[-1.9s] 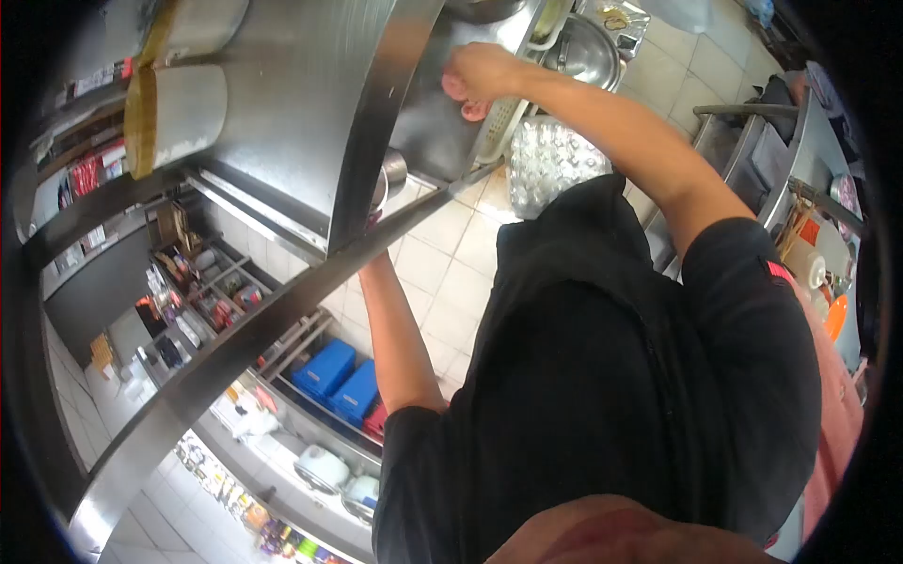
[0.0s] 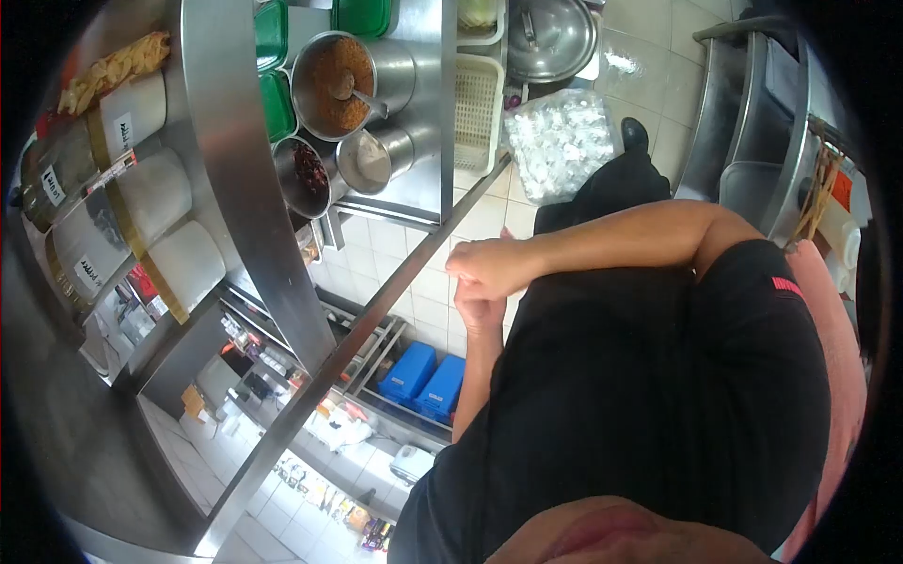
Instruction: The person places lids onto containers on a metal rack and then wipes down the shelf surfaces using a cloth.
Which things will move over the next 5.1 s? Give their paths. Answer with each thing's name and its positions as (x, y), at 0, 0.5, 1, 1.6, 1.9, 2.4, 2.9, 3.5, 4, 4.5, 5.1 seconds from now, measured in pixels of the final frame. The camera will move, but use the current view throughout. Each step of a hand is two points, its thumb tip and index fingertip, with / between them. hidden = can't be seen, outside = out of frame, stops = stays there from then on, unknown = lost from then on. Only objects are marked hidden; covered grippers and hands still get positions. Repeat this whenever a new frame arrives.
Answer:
pink cloth: (473, 286) (493, 294) (506, 299) (517, 305) (507, 299) (507, 296) (511, 291) (508, 291) (503, 288) (509, 288) (513, 288)

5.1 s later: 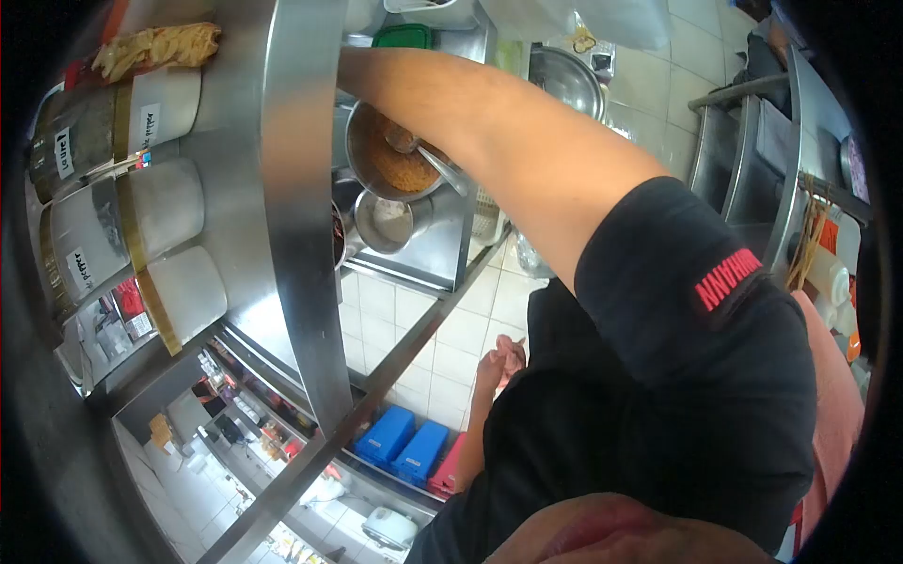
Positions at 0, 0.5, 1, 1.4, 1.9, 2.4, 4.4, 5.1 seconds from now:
pink cloth: (511, 357) (504, 350) (507, 349) (506, 350) (506, 347) (507, 346) (511, 345) (509, 333)
green plastic lid: (404, 38) (392, 45) (382, 50) (395, 53) stops
left hand: (504, 353)/(509, 353) (494, 346)/(499, 346) (498, 346)/(502, 346) (498, 349)/(501, 349) (499, 347)/(502, 346) (499, 345)/(502, 344) (504, 340)/(506, 342) (504, 326)/(503, 330)
right hand: (269, 83)/(259, 64) (312, 57)/(303, 47) (418, 87)/(413, 79) (400, 66)/(391, 61) (365, 70)/(356, 71) (370, 25)/(364, 21) (300, 9)/outside (308, 31)/outside

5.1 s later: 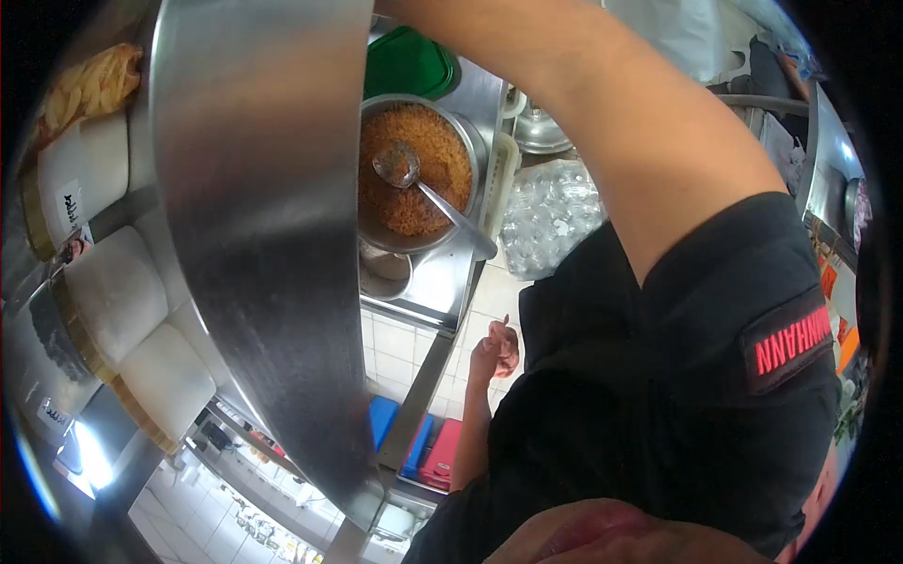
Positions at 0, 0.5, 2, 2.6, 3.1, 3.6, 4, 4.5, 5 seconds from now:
green plastic lid: (409, 65) (409, 65) (409, 65) (392, 78) outside outside outside outside (399, 8)
left hand: (498, 342)/(497, 344) (504, 342)/(497, 345) (505, 355)/(498, 355) (505, 348)/(503, 345) (512, 354)/(506, 355) (508, 353)/(506, 352) stops
right hand: (272, 26)/outside (292, 22)/outside (402, 73)/(372, 59) (431, 81)/(402, 62) outside outside (402, 6)/outside (389, 6)/outside (324, 51)/outside

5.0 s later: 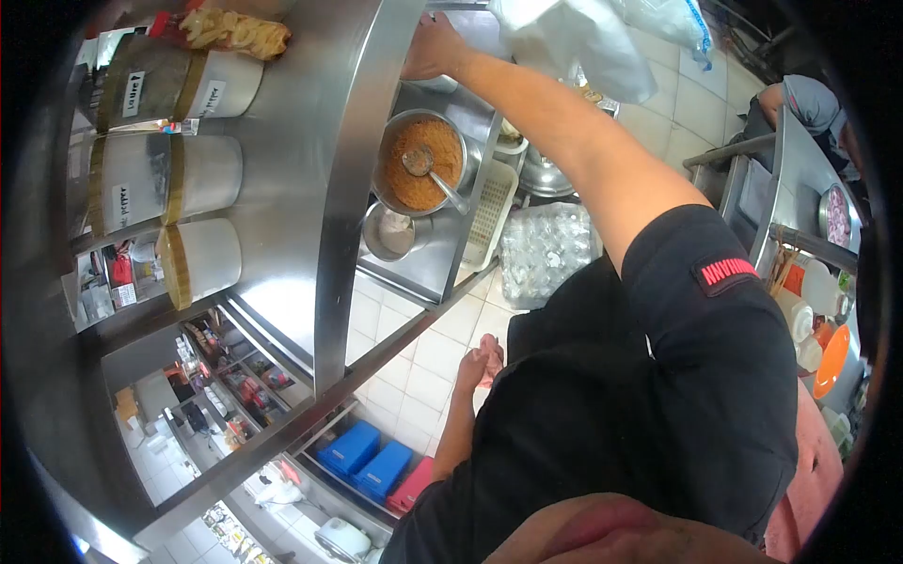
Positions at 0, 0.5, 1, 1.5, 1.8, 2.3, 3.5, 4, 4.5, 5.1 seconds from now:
pink cloth: (490, 358) (489, 361) (483, 356) (476, 341) (478, 336) (480, 107) (436, 287) (439, 246) (418, 289) (457, 259)
green plastic lid: (429, 49) (419, 65) stops
left hand: (488, 356)/(484, 356) (484, 355)/(481, 357) (475, 349)/(475, 351) (462, 337)/(468, 342) (465, 331)/(472, 328) (471, 339)/(469, 319) (489, 372)/(489, 364) (471, 381)/(470, 372) (481, 393)/(481, 386) (473, 386)/(472, 379)
right hand: (387, 73)/(402, 25) (450, 131)/(461, 128) (438, 201)/(452, 194) (419, 266)/(413, 251) (476, 345)/(466, 326) (457, 85)/(453, 67) (418, 307)/(423, 306) (444, 270)/(434, 266) (416, 296)/(406, 291) (449, 271)/(451, 267)

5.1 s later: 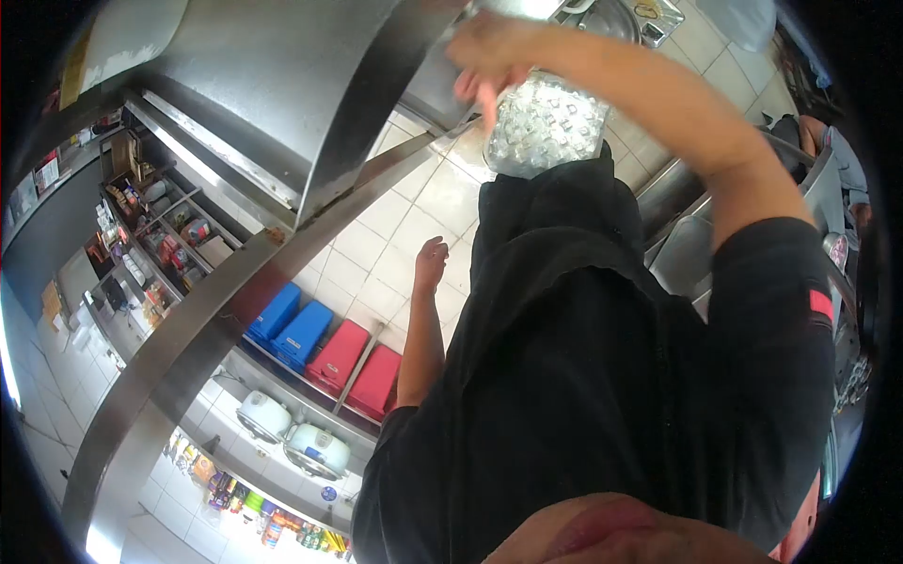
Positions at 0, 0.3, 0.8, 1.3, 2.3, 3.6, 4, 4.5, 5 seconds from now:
pink cloth: (484, 85) (469, 128) (620, 5) outside outside hidden hidden hidden hidden
left hand: (445, 248)/(442, 239) (446, 260)/(444, 253) (432, 235)/(431, 228) (439, 216)/(437, 211) (447, 217)/(446, 212) (467, 221)/(466, 211) (461, 225)/(465, 222) (464, 215)/(462, 208) (460, 233)/(464, 227)
right hand: (481, 92)/(485, 89) (457, 117)/(461, 118) outside outside unknown

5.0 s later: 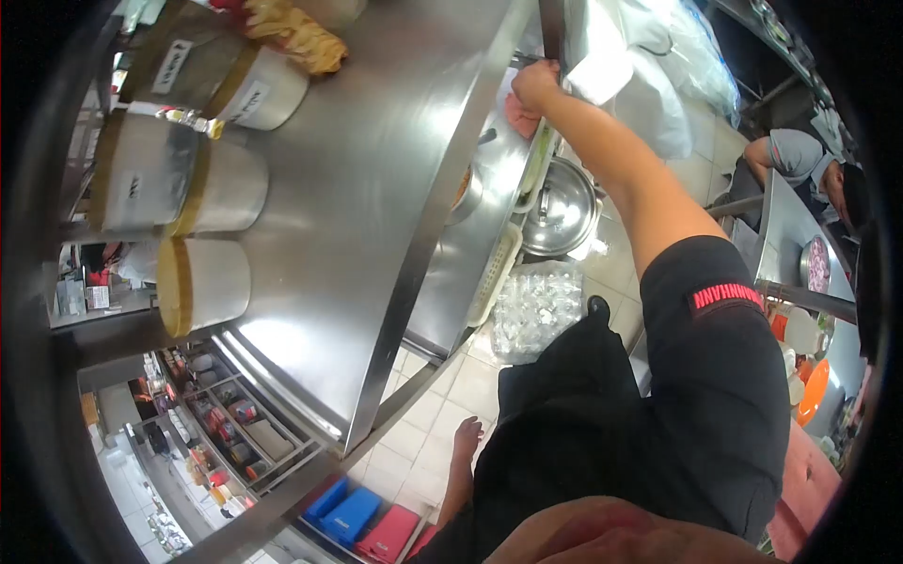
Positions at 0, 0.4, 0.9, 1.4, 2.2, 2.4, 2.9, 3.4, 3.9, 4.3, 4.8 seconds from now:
pink cloth: (523, 113) (523, 196) hidden (286, 246) (374, 53) (244, 500) (382, 101) (331, 104) outside (301, 452) outside
left hand: (475, 426)/(479, 420) (474, 432)/(475, 424) (466, 393)/(465, 386) (484, 424)/(482, 417) (502, 437)/(501, 433) (500, 431)/(497, 427) (467, 400)/(466, 392) (494, 433)/(496, 430) (455, 407)/(453, 401) (488, 430)/(488, 427) (464, 431)/(463, 425)
right hand: (522, 101)/(531, 93) (532, 151)/(535, 156) unknown

